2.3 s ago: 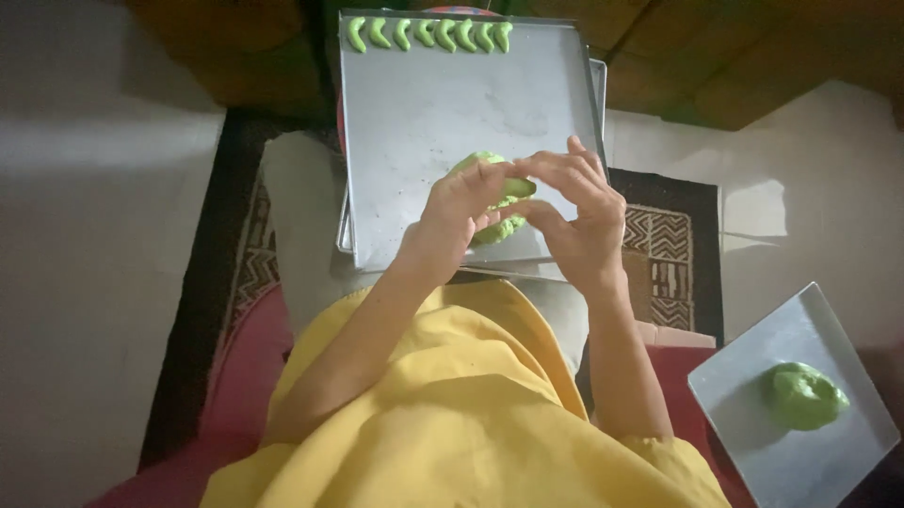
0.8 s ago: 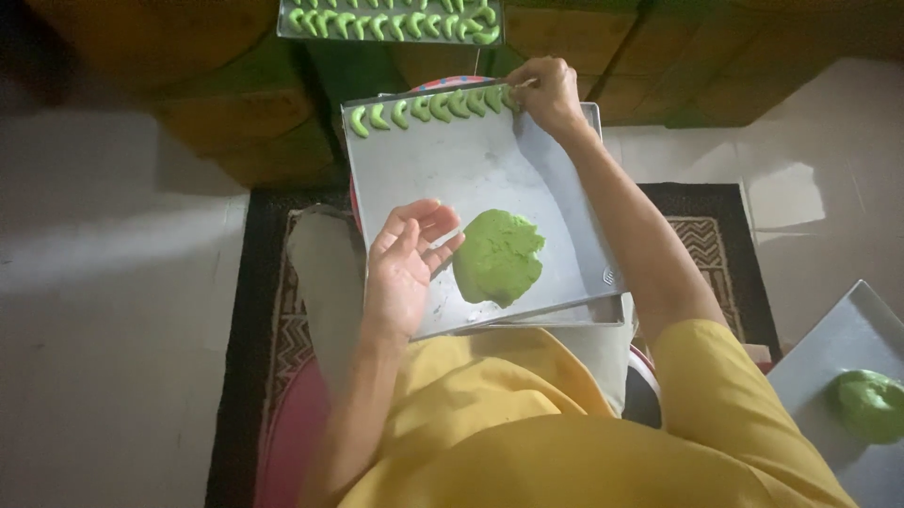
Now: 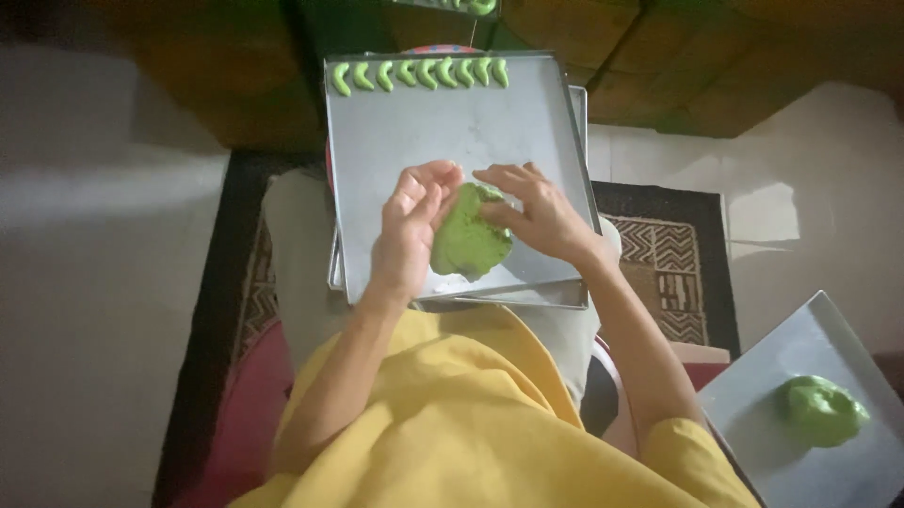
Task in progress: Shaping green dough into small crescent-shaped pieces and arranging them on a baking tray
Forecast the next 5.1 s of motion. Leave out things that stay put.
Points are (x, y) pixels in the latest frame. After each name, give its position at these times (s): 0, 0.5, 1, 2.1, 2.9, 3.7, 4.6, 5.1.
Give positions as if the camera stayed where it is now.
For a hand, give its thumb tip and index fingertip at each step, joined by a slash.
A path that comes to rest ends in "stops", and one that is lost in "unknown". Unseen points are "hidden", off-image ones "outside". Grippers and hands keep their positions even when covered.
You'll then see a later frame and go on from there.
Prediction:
left hand: (438, 184)/(449, 171) (467, 185)/(470, 158) (477, 187)/(474, 162) (469, 197)/(470, 172) (444, 170)/(459, 158) (391, 128)/(461, 97) (433, 158)/(512, 140) (396, 137)/(468, 108)
right hand: (477, 207)/(473, 174) (467, 205)/(472, 196) (483, 191)/(473, 183) (489, 184)/(482, 175) (493, 183)/(491, 168) (471, 286)/(448, 202) (464, 298)/(445, 205) (454, 311)/(436, 226)

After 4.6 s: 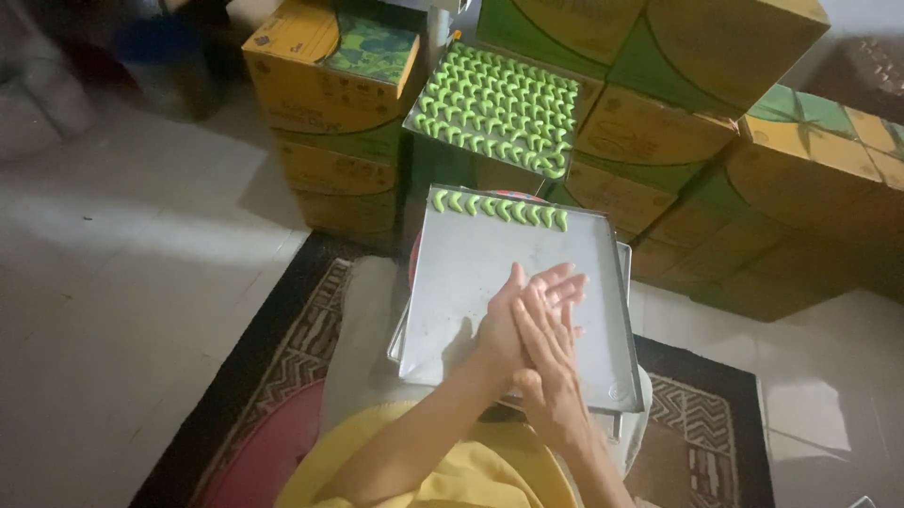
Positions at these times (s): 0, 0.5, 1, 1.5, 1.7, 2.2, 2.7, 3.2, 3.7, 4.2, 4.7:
small green dough crescent: hidden hidden hidden (514, 321) (525, 322) (530, 304) (528, 303) (527, 305) (533, 312) (531, 308) (529, 304)
left hand: (514, 265)/(574, 267) (486, 245)/(543, 237) (475, 240)/(528, 228) (491, 250)/(552, 245) (515, 256)/(563, 253) (519, 292)/(532, 285) (520, 300)/(532, 295) (516, 305)/(534, 299) (532, 307)/(553, 304) (545, 309)/(553, 308) (523, 295)/(529, 294)
right hand: (524, 374)/(517, 301) (513, 385)/(508, 315) (542, 397)/(507, 320) (518, 332)/(517, 302) (525, 323)/(525, 310) (561, 332)/(562, 311) (542, 344)/(537, 328) (559, 334)/(546, 331) (555, 322)/(539, 306) (554, 324)/(543, 314) (557, 330)/(551, 320)

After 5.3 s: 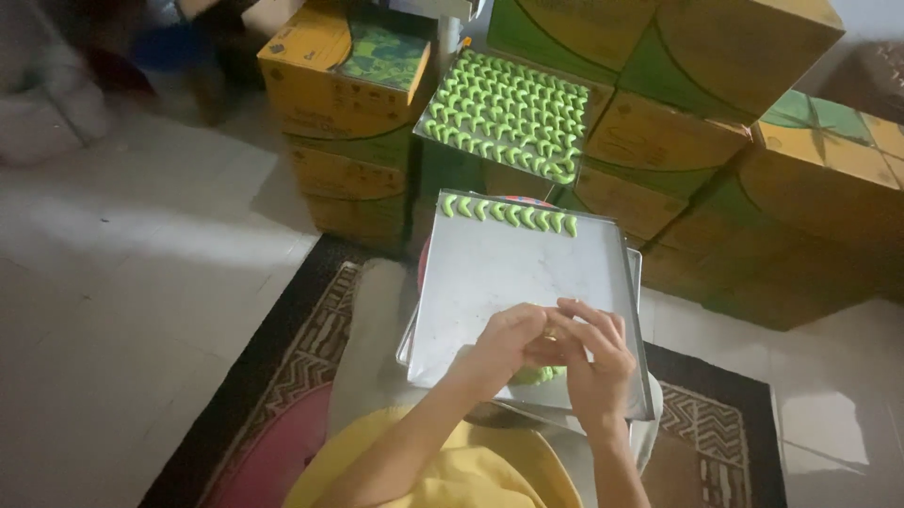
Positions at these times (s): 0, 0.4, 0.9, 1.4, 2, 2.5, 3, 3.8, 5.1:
small green dough crescent: (551, 334) (557, 340) hidden hidden hidden hidden (526, 330) (557, 308) (541, 302)
left hand: (545, 311)/(566, 325) (554, 313)/(563, 335) (478, 271)/(545, 265) (493, 272)/(554, 263) (476, 253)/(537, 239) (498, 270)/(549, 258) (513, 271)/(564, 263) (547, 307)/(549, 310) (539, 300)/(543, 302)
right hand: (564, 328)/(549, 316) (567, 336)/(551, 319) (507, 405)/(491, 344) (512, 376)/(522, 317) (495, 433)/(500, 333) (506, 411)/(507, 319) (526, 340)/(531, 317) (589, 313)/(579, 295) (572, 313)/(568, 305)

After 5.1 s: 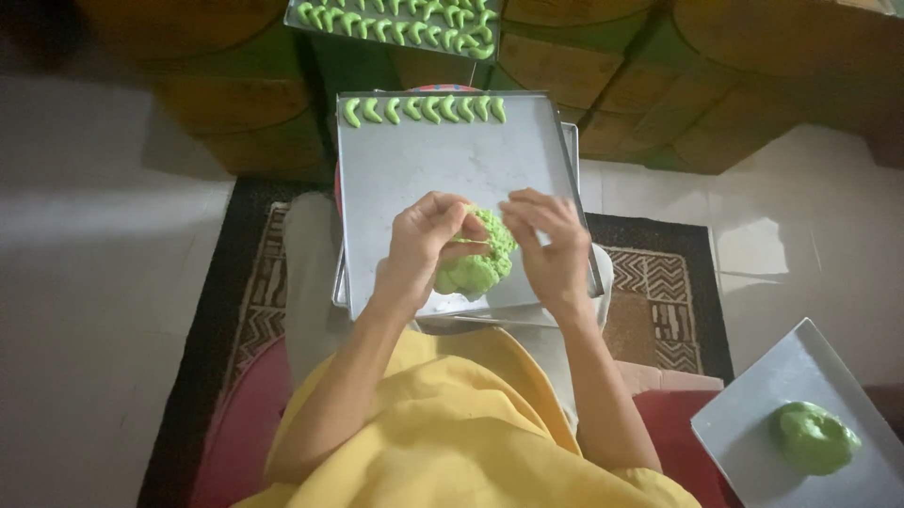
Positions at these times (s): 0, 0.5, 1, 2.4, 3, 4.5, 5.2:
small green dough crescent: (470, 210) hidden hidden hidden (453, 231) (517, 106) (515, 105)
left hand: (467, 208)/(473, 209) (484, 211)/(483, 238) (416, 184)/(476, 162) (398, 166)/(456, 141) (420, 171)/(478, 155) (444, 203)/(459, 195) (444, 203)/(457, 196)
right hand: (507, 214)/(501, 206) (478, 230)/(478, 209) (458, 232)/(452, 213) (454, 344)/(418, 244) (457, 237)/(456, 215) (515, 100)/(512, 82) (522, 118)/(522, 118)

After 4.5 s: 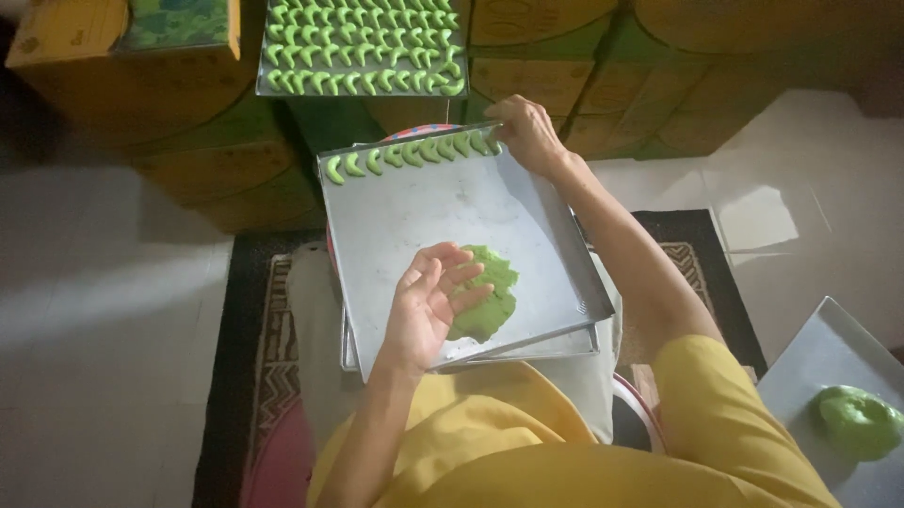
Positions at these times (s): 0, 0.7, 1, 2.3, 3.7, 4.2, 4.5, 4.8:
small green dough piece: hidden hidden hidden hidden (531, 274) (476, 286) (479, 288) hidden
left hand: (437, 260)/(451, 247) (438, 259)/(449, 249) (434, 257)/(447, 247) (467, 293)/(463, 265) (457, 292)/(463, 270) (445, 232)/(489, 207) (465, 239)/(491, 215) (415, 226)/(458, 202)
right hand: (493, 131)/(487, 115) (503, 148)/(503, 148) (513, 149)/(507, 136) (501, 308)/(492, 284) (533, 271)/(529, 252) (478, 286)/(468, 271) (484, 267)/(482, 253) (455, 323)/(448, 289)

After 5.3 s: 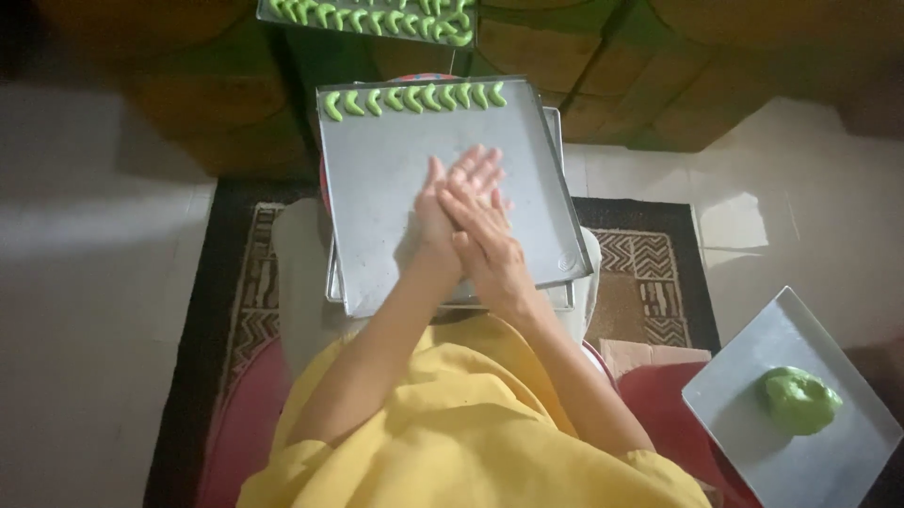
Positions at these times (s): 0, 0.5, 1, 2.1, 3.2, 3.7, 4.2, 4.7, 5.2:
small green dough piece: hidden hidden hidden hidden (444, 229) (439, 230) (473, 198) (470, 199) (474, 182)
left hand: (432, 158)/(479, 142) (401, 149)/(456, 128) (387, 142)/(440, 121) (397, 154)/(456, 136) (390, 150)/(443, 132) (388, 135)/(454, 116) (463, 190)/(462, 207) (458, 185)/(464, 202) (470, 195)/(472, 180)
right hand: (453, 231)/(440, 192) (462, 260)/(441, 189) (474, 287)/(438, 222) (463, 303)/(435, 226) (548, 333)/(510, 292) (433, 239)/(425, 201) (463, 204)/(467, 182) (469, 206)/(474, 176) (468, 192)/(472, 171)

